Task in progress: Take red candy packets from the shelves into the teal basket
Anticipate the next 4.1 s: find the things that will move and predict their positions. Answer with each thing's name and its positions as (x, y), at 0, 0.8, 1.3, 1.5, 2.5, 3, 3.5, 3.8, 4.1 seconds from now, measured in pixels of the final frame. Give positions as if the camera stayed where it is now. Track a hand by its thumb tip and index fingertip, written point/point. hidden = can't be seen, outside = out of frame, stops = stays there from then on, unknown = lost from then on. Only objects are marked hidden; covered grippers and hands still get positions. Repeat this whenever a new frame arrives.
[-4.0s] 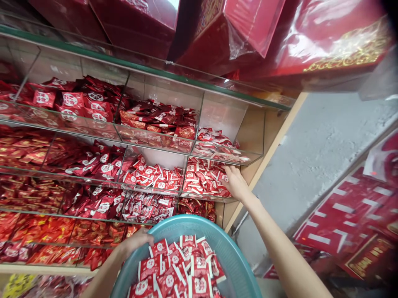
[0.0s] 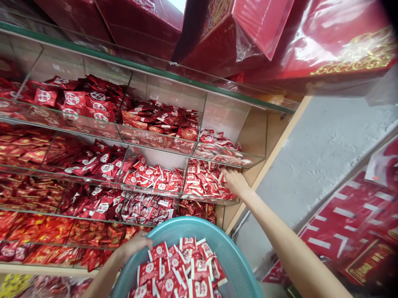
teal plastic basket: (187, 270) (187, 280) (187, 280) (187, 279) outside stops
red and white candy packet: hidden (221, 183) (220, 184) (221, 182) (219, 254) (216, 270) hidden hidden hidden
left hand: (151, 245)/(152, 241) (153, 246)/(154, 245) (152, 247)/(154, 247) stops
right hand: (228, 181)/(222, 170) (219, 192)/(218, 177) (219, 193)/(218, 180) (218, 192)/(217, 180) (216, 263)/(215, 245) (220, 276)/(216, 252) (222, 276)/(219, 248) (220, 272)/(217, 241) (225, 240)/(227, 226)

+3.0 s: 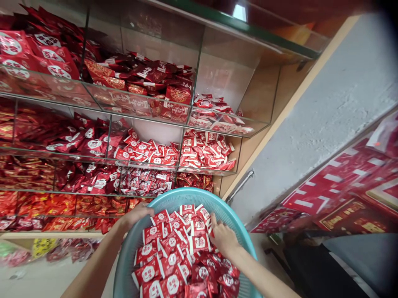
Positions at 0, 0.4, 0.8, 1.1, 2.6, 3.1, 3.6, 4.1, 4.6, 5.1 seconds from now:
teal plastic basket: (188, 252) (187, 253) (187, 252) (188, 251) (189, 255) (188, 255) (187, 245) (187, 237) stops
right hand: (215, 233)/(211, 215) (217, 233)/(215, 212) (215, 230)/(213, 207) (220, 206)/(223, 194) unknown

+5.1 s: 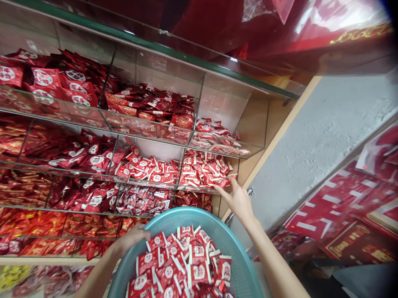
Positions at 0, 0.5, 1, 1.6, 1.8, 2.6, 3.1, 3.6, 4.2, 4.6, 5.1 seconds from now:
teal plastic basket: (185, 264) (186, 279) (186, 282) (188, 284) (187, 285) (187, 286) (187, 288) (186, 285) (186, 266) (185, 256) (185, 257)
red and white candy packet: (224, 183) (215, 226) (202, 274) (207, 278) (211, 279) (204, 285) (214, 274) hidden hidden hidden hidden
right hand: (218, 186)/(225, 178) (221, 240)/(216, 221) (208, 292)/(199, 261) (214, 276)/(205, 262) (220, 279)/(210, 262) (214, 291)/(203, 261) (216, 273)/(214, 249) (196, 293)/(186, 261) (205, 228)/(201, 212) (206, 170)/(218, 161) (210, 168)/(214, 160)

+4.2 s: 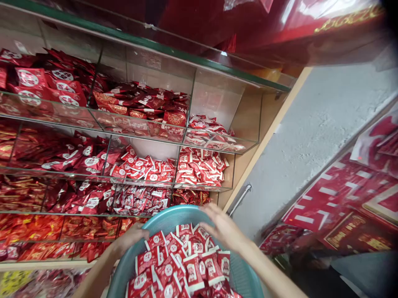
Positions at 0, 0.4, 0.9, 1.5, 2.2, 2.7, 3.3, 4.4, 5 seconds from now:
teal plastic basket: (185, 263) (184, 253) (184, 254) (186, 270) (186, 265) (185, 274) (185, 277) (185, 258) (183, 251)
red and white candy packet: hidden hidden hidden hidden (216, 160) (197, 232) (200, 246) hidden hidden
right hand: (203, 224)/(198, 209) (202, 167)/(214, 157) (206, 166)/(211, 157) (218, 167)/(210, 160) (222, 167)/(215, 158) (203, 232)/(198, 226) (203, 245)/(202, 245) (216, 167)/(209, 157) (215, 158)/(211, 153)

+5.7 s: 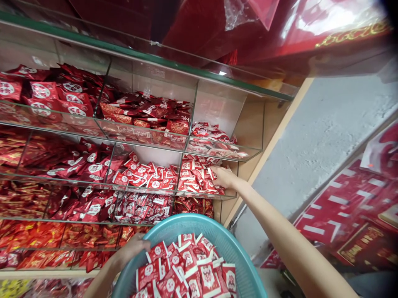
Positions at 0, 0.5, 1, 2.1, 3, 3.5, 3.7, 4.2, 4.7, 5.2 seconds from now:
teal plastic basket: (188, 268) (189, 278) (187, 280) (188, 265) (191, 262) (191, 262) (190, 266) (187, 280) (189, 266) (190, 279)
red and white candy packet: (212, 174) (217, 176) (215, 244) hidden hidden hidden hidden hidden hidden hidden
red and white candy packet: hidden hidden hidden hidden hidden hidden (193, 167) (211, 220) (210, 240) (210, 260)
right hand: (215, 181)/(209, 174) (221, 184)/(218, 175) (218, 254)/(216, 248) (204, 180)/(213, 178) (191, 169)/(190, 165) (191, 172)/(193, 167) (192, 172)/(195, 165) (209, 227)/(213, 225) (210, 245)/(212, 240) (208, 263)/(212, 251)

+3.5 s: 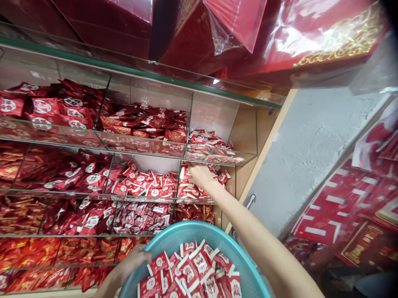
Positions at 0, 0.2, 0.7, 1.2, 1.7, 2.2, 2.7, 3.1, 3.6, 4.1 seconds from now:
teal plastic basket: (193, 272) (193, 277) (190, 292) (192, 278) (193, 292) (193, 278) (191, 264) (190, 265) (189, 267) (189, 270)
red and white candy packet: hidden (192, 173) (212, 227) (212, 248) (213, 269) hidden hidden hidden hidden hidden
right hand: (190, 178)/(192, 174) (191, 179)/(194, 171) (211, 234)/(214, 231) (212, 253)/(214, 247) (211, 272)/(215, 259) (214, 211)/(218, 204) (209, 184)/(218, 173) (207, 181)/(215, 177) (214, 181)/(219, 174) (210, 185)/(219, 185)

